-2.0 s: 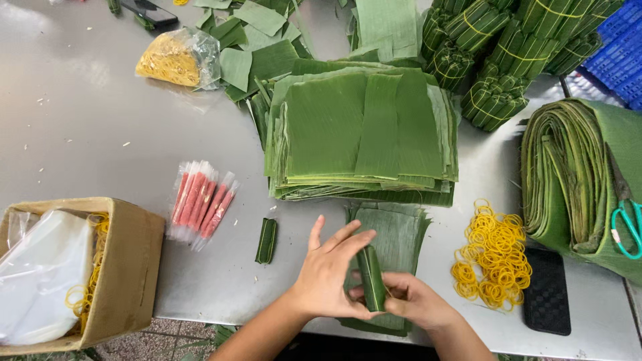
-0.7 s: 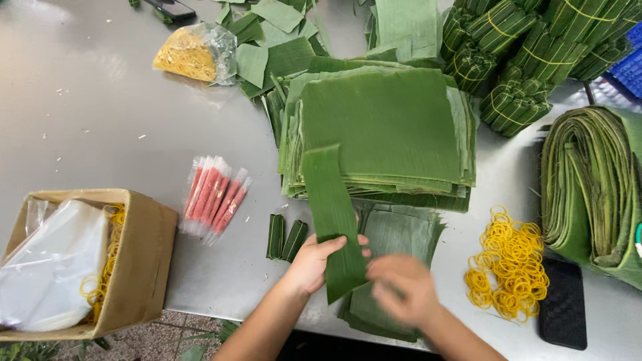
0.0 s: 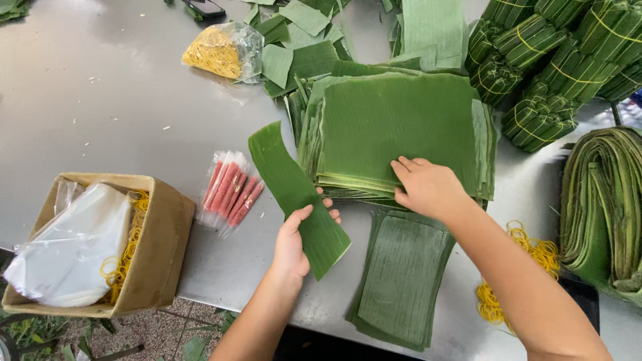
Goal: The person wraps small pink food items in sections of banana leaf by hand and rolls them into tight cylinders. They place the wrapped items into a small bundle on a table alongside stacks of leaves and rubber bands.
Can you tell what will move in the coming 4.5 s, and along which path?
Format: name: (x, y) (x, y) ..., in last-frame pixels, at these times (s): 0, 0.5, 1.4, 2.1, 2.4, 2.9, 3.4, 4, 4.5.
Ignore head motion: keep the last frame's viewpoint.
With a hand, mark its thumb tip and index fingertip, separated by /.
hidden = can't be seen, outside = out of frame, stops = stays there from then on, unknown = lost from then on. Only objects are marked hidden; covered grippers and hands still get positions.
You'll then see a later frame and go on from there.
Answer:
narrow banana leaf strip: (299, 199) (301, 200) (299, 202) (246, 197) (218, 195) (161, 189) (360, 285) (382, 300) (400, 263)
large banana leaf sheet: (398, 130) (394, 127) (396, 118) (391, 191) (382, 190) (415, 142) (395, 138) stops
left hand: (309, 208)/(319, 192) (313, 208)/(322, 192) (294, 195)/(317, 194) (313, 187)/(354, 187) (332, 199)/(349, 195) (214, 195)/(215, 183) (340, 239)/(369, 251) (381, 315)/(364, 304) (261, 203)/(255, 200)
right hand: (397, 189)/(396, 161) (400, 179)/(392, 159) (406, 162)/(404, 150) (427, 265)/(414, 251) (432, 247)/(412, 221) (468, 181)/(452, 158) (384, 290)/(362, 276) (397, 287)/(398, 279) (386, 301)/(380, 276)

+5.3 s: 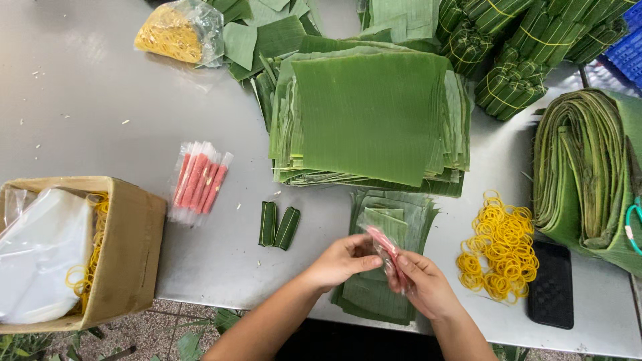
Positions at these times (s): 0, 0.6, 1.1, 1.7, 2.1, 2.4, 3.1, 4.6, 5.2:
narrow banana leaf strip: (383, 233) (383, 233) (383, 233) (389, 237) (385, 231) (387, 231) (380, 255) hidden hidden
pink food stick in plastic: (386, 251) (379, 238) (377, 251) (389, 262) hidden hidden hidden hidden hidden
dark banana leaf wrapper: (384, 263) (384, 263) (384, 263) (384, 263) (384, 263) (384, 263) (384, 263) (384, 239) (388, 232)
left hand: (379, 259)/(387, 240) (371, 239)/(379, 247) (359, 239)/(369, 241) (374, 270)/(377, 258) (379, 249)/(379, 241) (380, 265)/(382, 250) (366, 317)/(366, 300) (376, 247)/(379, 234) (388, 237)/(388, 214)
right hand: (406, 258)/(388, 258) (388, 261)/(391, 243) (402, 270)/(394, 268) (398, 272)/(400, 262) (394, 258)/(391, 246) (395, 264)/(396, 248) (386, 289)/(383, 261) (389, 249)/(392, 233) (405, 239)/(405, 214)

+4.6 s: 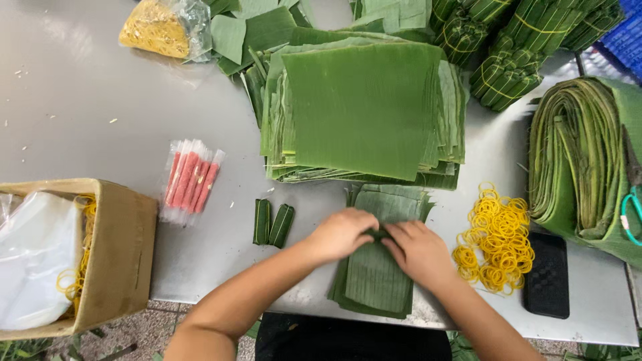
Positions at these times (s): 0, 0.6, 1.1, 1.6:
dark banana leaf wrapper: (379, 235) (383, 228) (382, 244) (390, 254)
left hand: (372, 240)/(375, 228) (384, 231)/(384, 208) (395, 248)/(386, 225) (388, 274)/(392, 227)
right hand: (385, 242)/(388, 226) (401, 232)/(401, 207) (384, 284)/(379, 244) (397, 266)/(387, 230)

